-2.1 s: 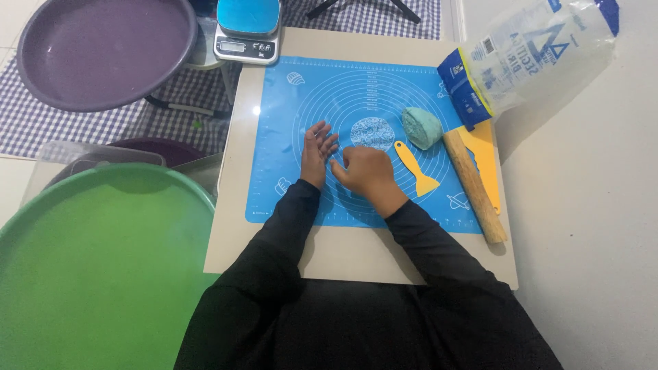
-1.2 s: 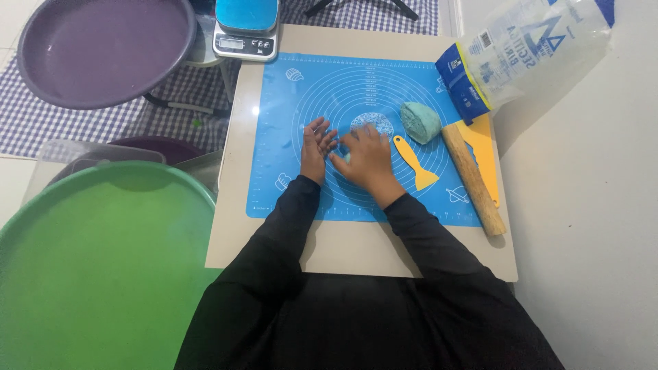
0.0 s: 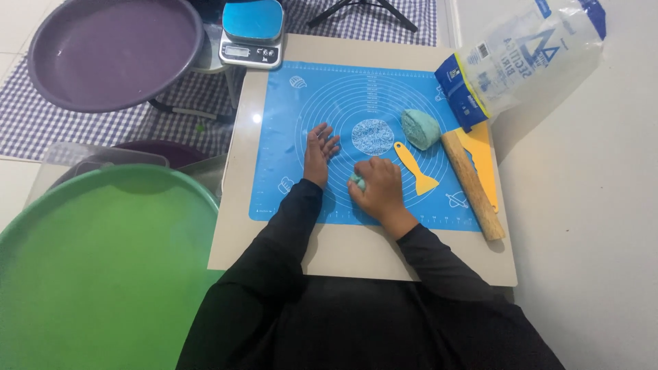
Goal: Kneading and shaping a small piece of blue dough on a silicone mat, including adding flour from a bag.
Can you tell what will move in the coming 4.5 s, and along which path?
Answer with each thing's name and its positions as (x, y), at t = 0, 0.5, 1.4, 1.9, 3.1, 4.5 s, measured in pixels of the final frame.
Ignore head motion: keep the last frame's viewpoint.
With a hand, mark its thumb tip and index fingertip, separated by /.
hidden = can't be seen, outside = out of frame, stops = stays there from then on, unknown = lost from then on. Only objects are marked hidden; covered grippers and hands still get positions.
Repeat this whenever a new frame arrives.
small piece of blue dough: (359, 181) (358, 185) (348, 148) (361, 160) (358, 159) (374, 150)
left hand: (307, 132)/(325, 123) (308, 133)/(325, 124) (348, 144)/(346, 127) (377, 170)/(365, 148) (375, 164)/(365, 148) (387, 151)/(368, 154)
right hand: (348, 182)/(357, 171) (342, 184)/(360, 181) (379, 130)/(354, 131) (399, 150)/(370, 121) (374, 136)/(343, 142) (382, 156)/(381, 145)

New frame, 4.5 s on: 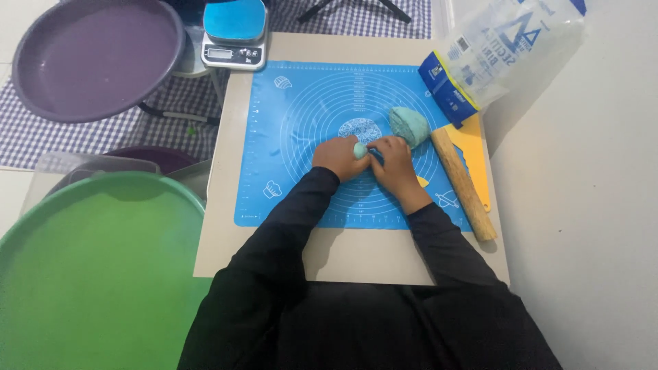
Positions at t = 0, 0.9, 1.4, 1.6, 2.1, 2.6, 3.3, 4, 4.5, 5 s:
small piece of blue dough: (359, 151) (360, 150) (357, 153) (357, 153) (344, 151) (355, 157) (333, 159) (333, 159) (356, 156) (356, 156)
clear and blue plastic flour bag: (498, 54) (498, 54) (498, 54) (498, 54) (500, 53) (461, 46) (361, 88) (417, 106) (512, 62) (477, 79)
left hand: (372, 152)/(354, 155) (368, 153)/(358, 143) (368, 157)/(360, 142) (371, 157)/(364, 137) (356, 142)/(357, 139) (355, 140)/(356, 147) (389, 178)/(372, 144) (382, 178)/(373, 165) (367, 157)/(362, 140) (366, 157)/(362, 141)
right hand: (369, 156)/(367, 145) (370, 151)/(370, 150) (383, 142)/(382, 136) (412, 132)/(428, 118) (471, 96)/(502, 98) (486, 88)/(482, 101) (401, 175)/(371, 173) (455, 133)/(433, 124) (559, 97)/(584, 95) (524, 82)/(542, 80)

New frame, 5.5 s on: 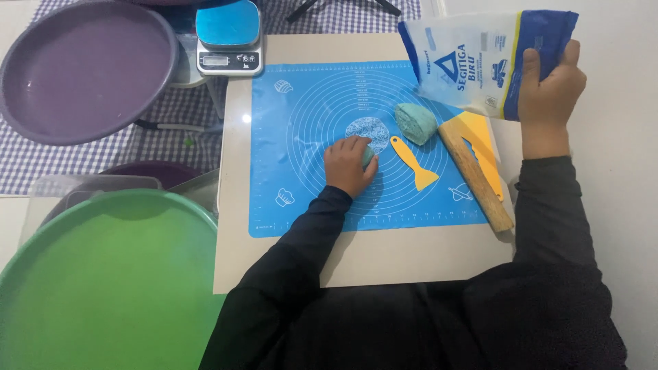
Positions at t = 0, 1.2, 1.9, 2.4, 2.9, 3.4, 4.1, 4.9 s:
clear and blue plastic flour bag: (483, 64) (465, 57) (459, 52) (453, 51) (459, 48) (479, 61) (524, 79) (512, 66)
right hand: (528, 46)/(548, 51) (535, 15)/(535, 12) (530, 3)/(533, 21) (516, 3)/(516, 13) (533, 6)/(533, 3) (558, 24)/(562, 42) (605, 109)/(601, 93) (506, 96)/(494, 90)

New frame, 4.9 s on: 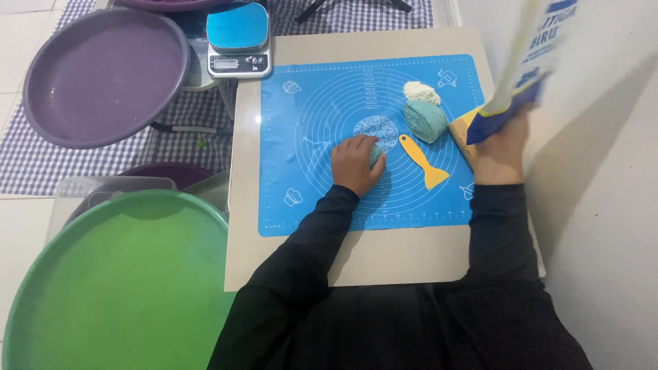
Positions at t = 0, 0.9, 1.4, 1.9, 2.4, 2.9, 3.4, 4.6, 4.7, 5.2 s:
clear and blue plastic flour bag: (526, 60) (399, 74) (401, 88) (458, 99) (543, 35) (538, 43) (533, 39) stops
left hand: (383, 155)/(378, 139) (382, 162)/(374, 137) (389, 149)/(376, 156) (395, 161)/(388, 148) (388, 157)/(387, 149) stops
right hand: (520, 90)/(508, 84) (448, 112)/(418, 103) (485, 116)/(480, 112) (493, 93)/(492, 81) (629, 5)/(634, 9) (547, 63)/(599, 49) (424, 92)/(415, 76) (426, 93)/(418, 92) (423, 92)/(417, 89) (434, 72)/(428, 70)

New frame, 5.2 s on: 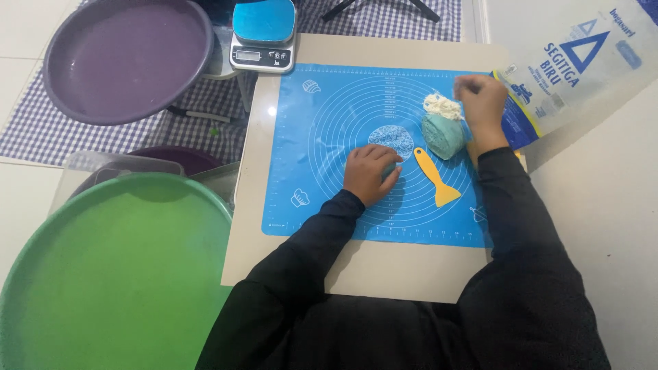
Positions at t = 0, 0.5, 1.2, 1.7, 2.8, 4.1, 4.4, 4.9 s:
small piece of blue dough: (388, 171) (389, 161) (385, 160) (386, 163) (372, 168) (377, 172) (376, 175) (386, 184)
left hand: (399, 167)/(400, 162) (356, 135)/(353, 111) (390, 146)/(400, 146) (379, 148)/(374, 164) (349, 141)/(356, 128) (380, 176)/(375, 167) (381, 173)/(377, 170) (393, 192)/(388, 144)
right hand: (458, 87)/(452, 83) (355, 142)/(346, 118) (390, 100)/(381, 88) (440, 109)/(432, 96) (386, 156)/(366, 149) (384, 202)/(382, 153) (374, 181)/(371, 155) (388, 162)/(385, 167)

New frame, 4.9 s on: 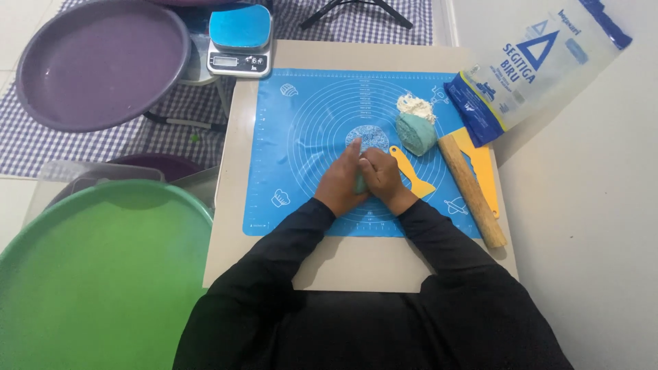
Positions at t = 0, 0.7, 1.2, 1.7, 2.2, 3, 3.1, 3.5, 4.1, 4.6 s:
small piece of blue dough: (361, 180) (344, 170) (362, 173) (362, 168) (356, 171) (359, 171) (358, 170) (352, 169) (355, 167) (354, 180)
left hand: (369, 188)/(361, 140) (355, 177)/(358, 151) (371, 191)/(362, 146) (362, 175)/(364, 151) (361, 173)/(356, 166) (377, 187)/(361, 151) (372, 177)/(359, 155) (355, 158)/(349, 156) (333, 150)/(328, 138) (346, 162)/(351, 171)
right hand: (361, 158)/(360, 164) (336, 202)/(332, 161) (375, 144)/(366, 158) (373, 160)/(360, 149) (346, 173)/(350, 156) (373, 140)/(371, 159) (372, 140)/(371, 160) (369, 177)/(357, 140) (358, 157)/(363, 158) (349, 184)/(350, 174)

